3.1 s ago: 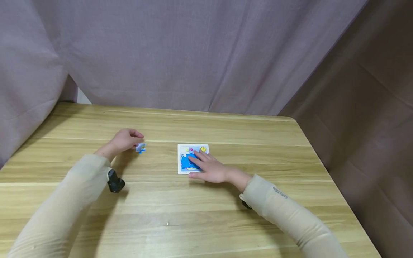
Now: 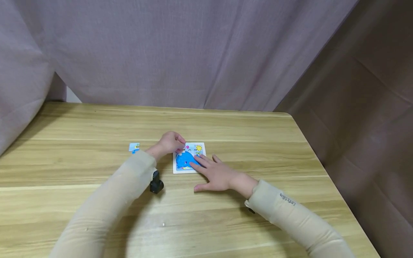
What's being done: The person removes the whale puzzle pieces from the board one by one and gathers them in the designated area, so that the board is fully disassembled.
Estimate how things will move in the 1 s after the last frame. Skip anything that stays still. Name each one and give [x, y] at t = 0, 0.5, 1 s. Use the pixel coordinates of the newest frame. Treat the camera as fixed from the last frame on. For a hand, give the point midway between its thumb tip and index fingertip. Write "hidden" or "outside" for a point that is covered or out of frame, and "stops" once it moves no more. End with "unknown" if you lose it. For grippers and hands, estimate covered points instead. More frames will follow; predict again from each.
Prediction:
light blue puzzle piece with pink dot: [190, 148] [190, 147] [185, 139]

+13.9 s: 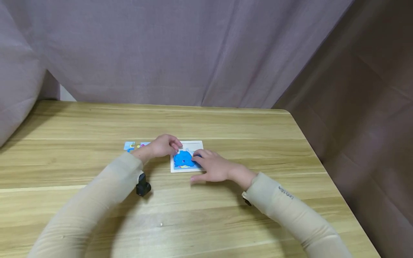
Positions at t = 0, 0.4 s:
right hand: [197, 168] [191, 175]

